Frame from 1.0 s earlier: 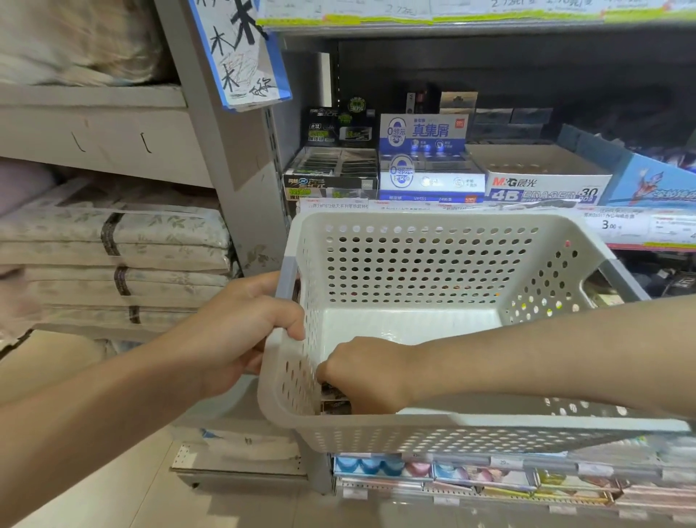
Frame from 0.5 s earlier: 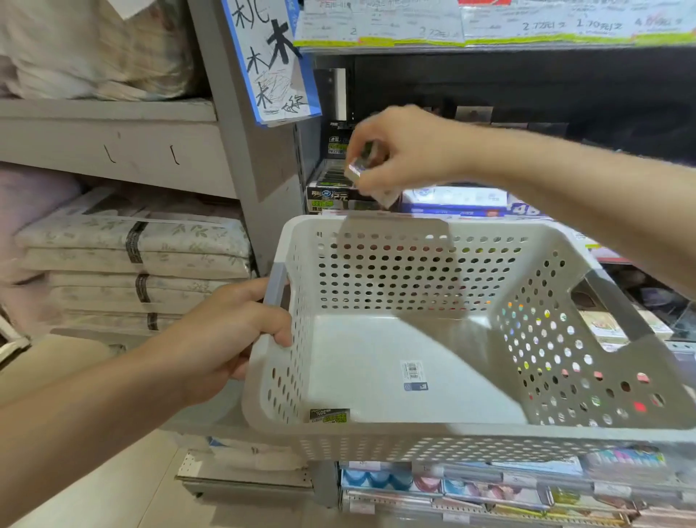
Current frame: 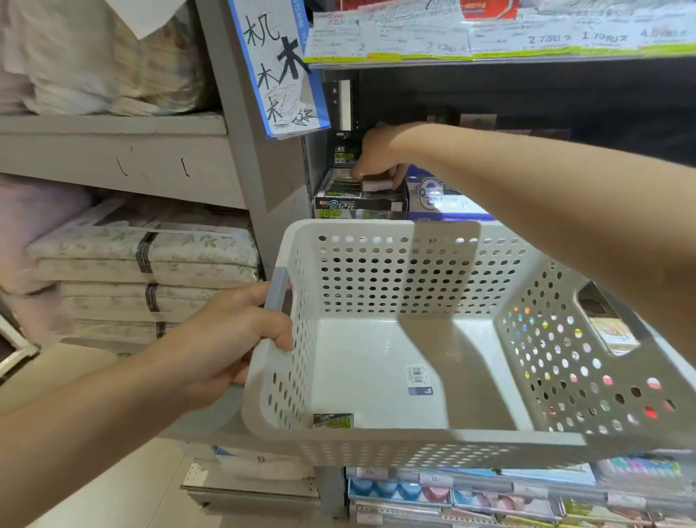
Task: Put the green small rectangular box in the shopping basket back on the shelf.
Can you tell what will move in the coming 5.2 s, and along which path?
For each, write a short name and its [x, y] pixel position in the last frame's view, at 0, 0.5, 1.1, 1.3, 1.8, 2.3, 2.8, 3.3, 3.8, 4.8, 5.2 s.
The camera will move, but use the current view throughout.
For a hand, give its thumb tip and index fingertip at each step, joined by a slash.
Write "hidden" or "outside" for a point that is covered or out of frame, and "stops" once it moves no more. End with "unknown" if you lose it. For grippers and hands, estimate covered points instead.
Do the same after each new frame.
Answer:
white perforated plastic basket: [435, 346] [431, 345] [433, 346] [436, 346] [457, 349] [470, 356] [474, 357] [463, 362] [453, 353] stops
small green and black box: [377, 182] [352, 184] [346, 190] hidden hidden hidden hidden hidden hidden hidden hidden
small green and black box: [333, 420] [330, 422] [332, 425] [335, 424] [351, 429] [355, 395] [359, 355] [381, 163] [356, 175] [346, 182] hidden
left hand: [289, 348]/[321, 308] [291, 353]/[320, 312] [288, 356]/[326, 306] [288, 357]/[323, 309] [311, 361]/[341, 313] [325, 366]/[355, 320] [319, 376]/[351, 324] [310, 376]/[342, 326] [312, 367]/[334, 320] [301, 365]/[333, 313] [300, 365]/[335, 314]
right hand: [355, 175]/[371, 174] [378, 188]/[352, 178] [355, 182]/[344, 180] [367, 168]/[356, 170] [358, 418]/[360, 395] [356, 413]/[354, 370] [362, 380]/[367, 348] [382, 181]/[377, 153] [377, 182]/[343, 169] [354, 178]/[338, 175] [363, 175]/[348, 166]

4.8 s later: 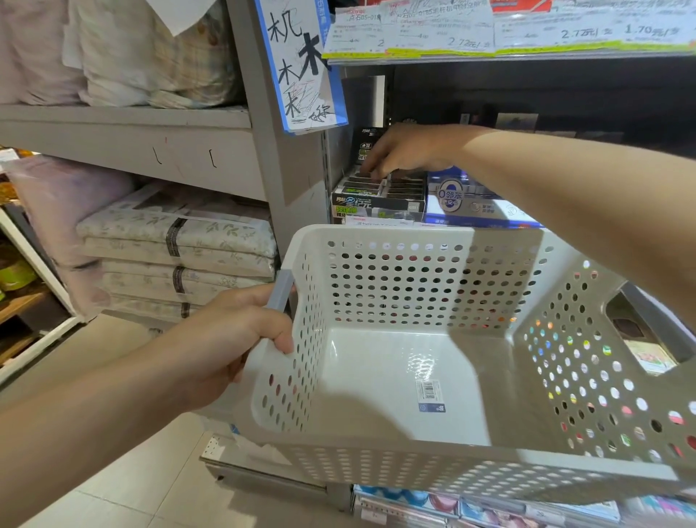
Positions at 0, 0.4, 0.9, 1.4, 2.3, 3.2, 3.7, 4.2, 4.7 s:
white perforated plastic basket: [443, 359] [444, 359] [442, 361] [440, 366] [520, 494] outside outside outside outside
left hand: [295, 357]/[333, 310] [293, 357]/[335, 311] [292, 354]/[325, 312] [286, 353]/[326, 307] [351, 497]/[379, 440] outside outside outside outside
right hand: [375, 176]/[359, 172] [385, 173]/[371, 163] [387, 185]/[369, 165] [405, 162]/[394, 138] outside/[692, 391] outside outside outside outside

